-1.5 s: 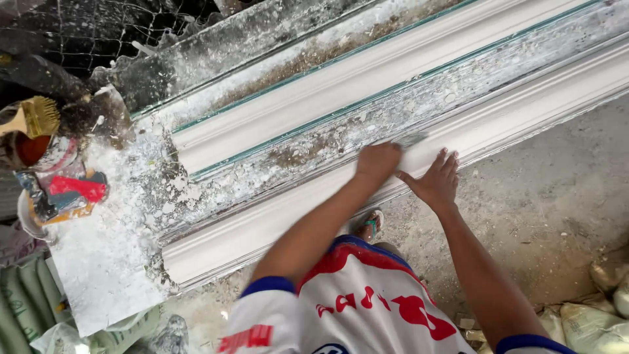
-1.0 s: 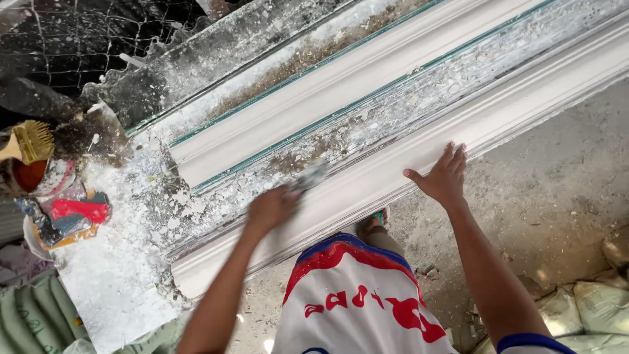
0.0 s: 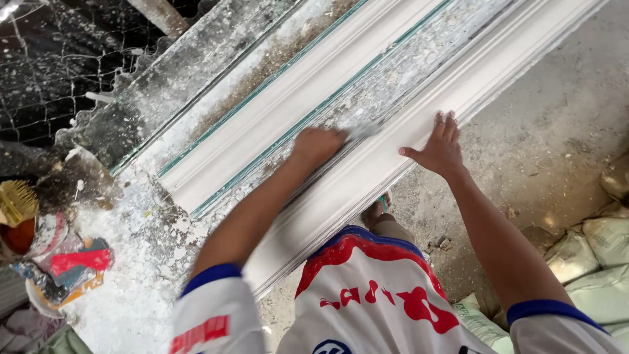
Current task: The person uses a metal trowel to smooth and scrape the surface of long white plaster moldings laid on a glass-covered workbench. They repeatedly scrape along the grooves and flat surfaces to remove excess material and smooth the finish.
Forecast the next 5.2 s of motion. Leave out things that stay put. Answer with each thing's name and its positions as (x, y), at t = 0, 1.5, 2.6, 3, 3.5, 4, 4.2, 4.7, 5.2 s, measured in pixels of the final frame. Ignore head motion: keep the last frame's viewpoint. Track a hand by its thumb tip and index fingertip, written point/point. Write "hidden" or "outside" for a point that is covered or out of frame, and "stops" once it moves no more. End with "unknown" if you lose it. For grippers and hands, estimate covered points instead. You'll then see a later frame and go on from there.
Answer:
small metal trowel: (356, 133) (505, 11) (312, 193) (426, 97) (384, 131) (389, 140) (398, 136) (466, 71) (396, 119)
left hand: (334, 144)/(338, 141) (478, 22)/(480, 18) (309, 203)/(297, 195) (418, 116)/(407, 115) (380, 147)/(370, 139) (378, 158)/(377, 145) (385, 161)/(386, 144) (449, 89)/(442, 90) (395, 132)/(377, 133)
right hand: (399, 151)/(444, 111) (482, 106)/(488, 84) (483, 89)/(524, 43) (484, 92)/(526, 47) (484, 89)/(529, 45) (484, 87)/(527, 41) (485, 86)/(531, 41) (492, 86)/(535, 43) (490, 87)/(535, 43)

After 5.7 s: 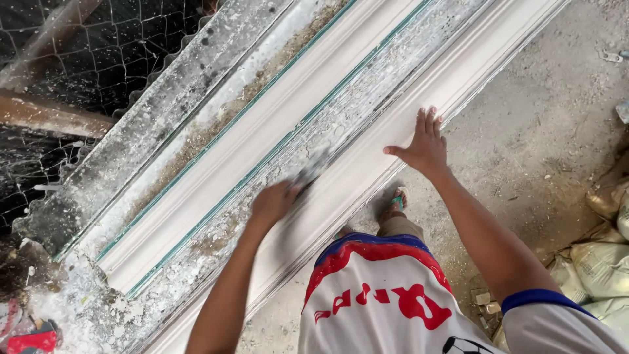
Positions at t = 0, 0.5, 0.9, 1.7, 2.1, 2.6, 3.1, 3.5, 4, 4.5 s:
small metal trowel: (309, 173) (404, 90) (391, 106) (393, 124) (501, 43) (368, 151) (491, 34) (457, 124) (472, 148) (442, 127)
left hand: (299, 188)/(293, 188) (395, 103)/(385, 111) (387, 120)/(378, 121) (380, 142)/(380, 128) (475, 67)/(472, 70) (368, 161)/(359, 156) (484, 53)/(475, 63) (474, 136)/(463, 149) (495, 159)/(478, 167) (466, 134)/(439, 143)
right hand: (383, 152)/(423, 110) (391, 161)/(423, 120) (481, 89)/(505, 58) (478, 89)/(520, 44) (485, 90)/(528, 47) (489, 89)/(528, 44) (509, 90)/(507, 64) (503, 79)/(486, 63) (470, 87)/(457, 79) (499, 94)/(481, 85)

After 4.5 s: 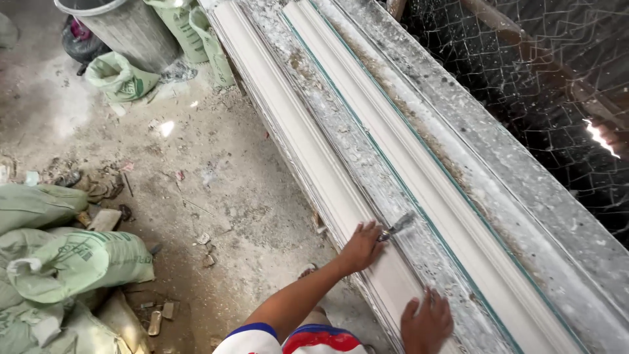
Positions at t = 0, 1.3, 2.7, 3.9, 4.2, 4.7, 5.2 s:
small metal trowel: (395, 227) (374, 210) (469, 343) (435, 288) outside (454, 346) outside
left hand: (385, 244)/(381, 227) (367, 208)/(368, 205) (447, 321)/(453, 327) (416, 261)/(432, 276) outside (451, 350)/(449, 333) outside
right hand: (416, 300)/(428, 287) outside outside outside outside outside outside

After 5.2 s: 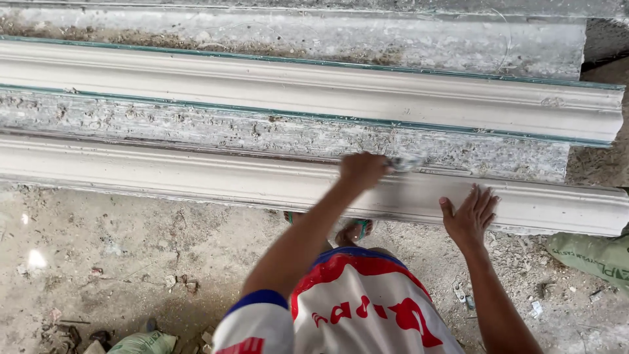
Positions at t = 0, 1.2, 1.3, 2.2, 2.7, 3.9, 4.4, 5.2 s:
small metal trowel: (399, 163) (371, 159) (370, 159) (251, 261) (252, 318) (338, 224) (300, 198) (358, 187)
left hand: (386, 168)/(377, 168) (366, 166)/(356, 162) (363, 165)/(352, 161) (259, 279)/(261, 281) (260, 336)/(258, 328) (335, 244)/(326, 235) (289, 207)/(296, 189) (341, 195)/(345, 184)
right hand: (442, 198)/(478, 184) (440, 203)/(503, 195) (440, 202)/(504, 193) (342, 219)/(351, 222) (344, 236)/(356, 239) (464, 223)/(494, 194) (446, 239)/(500, 219) (424, 232)/(477, 215)

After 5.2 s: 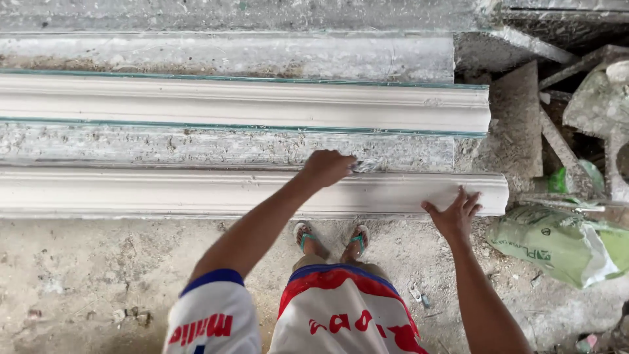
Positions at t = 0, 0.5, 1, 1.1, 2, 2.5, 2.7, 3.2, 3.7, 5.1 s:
small metal trowel: (360, 166) (344, 175) (359, 176) (371, 177) (384, 175) (459, 175) (447, 171) (473, 176) (479, 176) (324, 133)
left hand: (344, 174)/(347, 165) (325, 182)/(321, 184) (338, 173)/(333, 174) (351, 174)/(348, 174) (371, 168)/(372, 165) (444, 169)/(441, 169) (438, 164)/(440, 166) (455, 169)/(450, 169) (463, 167)/(460, 167) (317, 159)/(316, 135)
right hand: (421, 206)/(466, 187) (423, 208)/(467, 189) (415, 207)/(461, 191) (415, 208)/(460, 191) (414, 208)/(463, 197) (405, 206)/(452, 201) (408, 203)/(454, 196) (409, 204)/(453, 191) (410, 205)/(449, 190) (392, 186)/(427, 166)

